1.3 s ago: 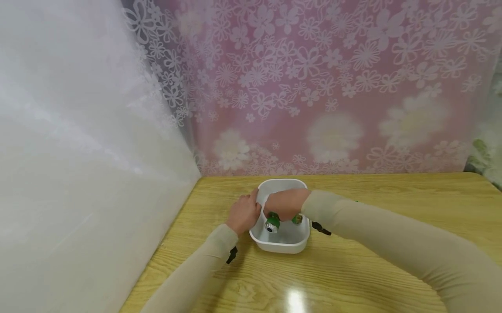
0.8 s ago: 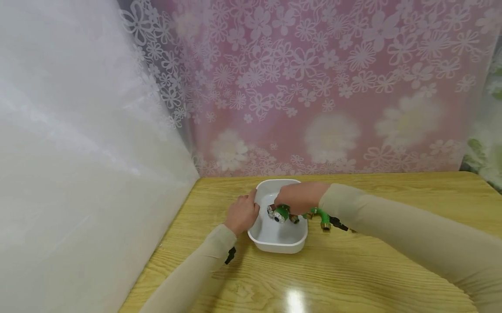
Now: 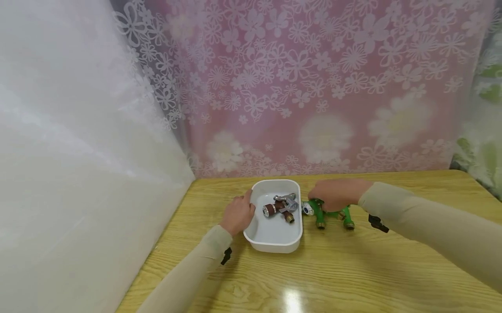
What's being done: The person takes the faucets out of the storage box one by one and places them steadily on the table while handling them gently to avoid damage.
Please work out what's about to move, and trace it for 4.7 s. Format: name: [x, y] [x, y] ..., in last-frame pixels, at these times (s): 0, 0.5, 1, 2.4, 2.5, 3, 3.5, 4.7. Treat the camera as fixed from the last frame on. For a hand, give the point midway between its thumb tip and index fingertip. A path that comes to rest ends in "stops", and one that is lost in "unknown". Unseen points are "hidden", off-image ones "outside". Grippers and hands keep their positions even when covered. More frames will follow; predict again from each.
green faucet: [323, 208] [343, 208] [360, 209] [369, 212] stops
right hand: [322, 206] [341, 207] [358, 208] [368, 210] [368, 210] [367, 211] [368, 213] [335, 200]

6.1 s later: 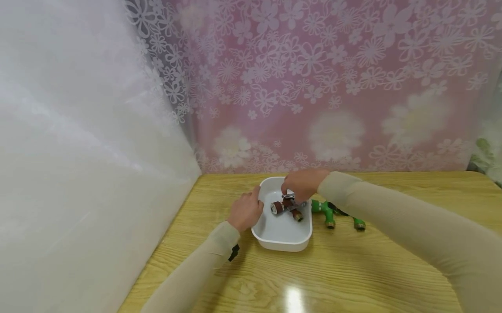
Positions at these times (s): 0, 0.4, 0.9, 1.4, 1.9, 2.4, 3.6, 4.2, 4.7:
silver metal faucet: [297, 202] [297, 202] [300, 203] [297, 203] [298, 205] [296, 206] [301, 201] [329, 203] [362, 201]
right hand: [296, 199] [294, 204] [296, 205] [295, 206] [293, 207] [295, 206] [302, 204] [335, 203] [364, 201]

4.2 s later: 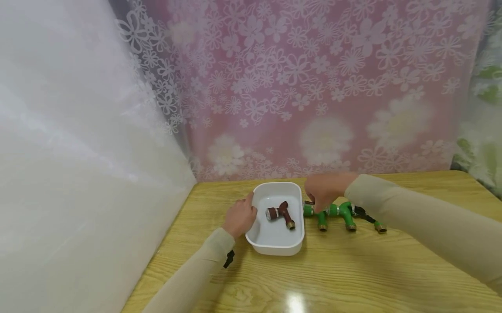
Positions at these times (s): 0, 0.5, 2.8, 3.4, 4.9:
silver metal faucet: [318, 205] [349, 203] hidden [403, 216] [407, 219]
right hand: [323, 205] [351, 202] unknown

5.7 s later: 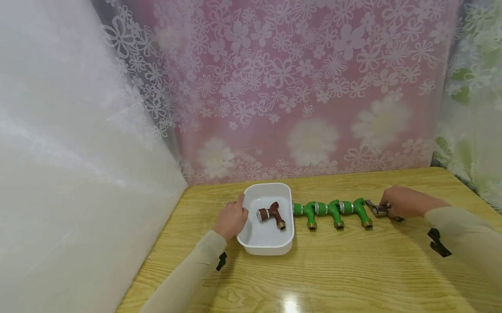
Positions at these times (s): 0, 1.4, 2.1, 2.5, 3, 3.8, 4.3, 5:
right hand: [388, 214] [385, 210] [361, 206] [339, 203] [312, 204] [288, 207] [279, 205] [272, 208]

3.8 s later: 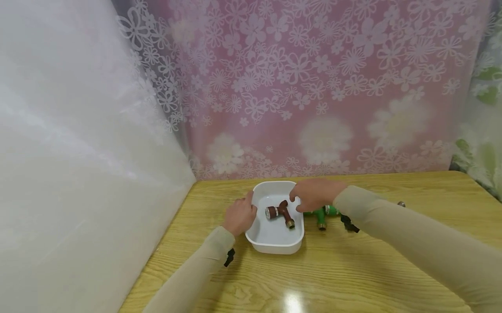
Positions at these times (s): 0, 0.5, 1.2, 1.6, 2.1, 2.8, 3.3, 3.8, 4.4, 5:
reddish-brown faucet: [282, 211] [282, 211] [282, 211] [282, 211] [281, 213] [280, 213] [281, 213] [281, 211] [283, 207] [294, 202]
right hand: [299, 206] [289, 204] [282, 207] [280, 208] [280, 211] [282, 213] [283, 211] [282, 210] [284, 208] [297, 204]

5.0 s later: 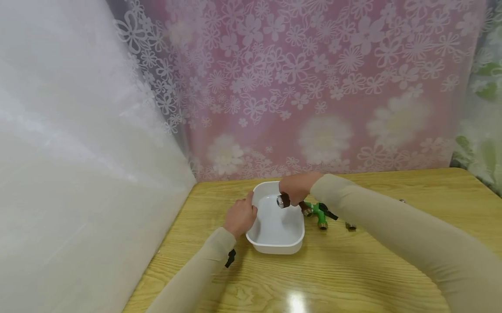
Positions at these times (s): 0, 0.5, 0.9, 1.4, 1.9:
reddish-brown faucet: [294, 202] [312, 200] [332, 199] [355, 198] [379, 198]
right hand: [297, 204] [314, 203] [335, 201] [356, 200] [376, 200]

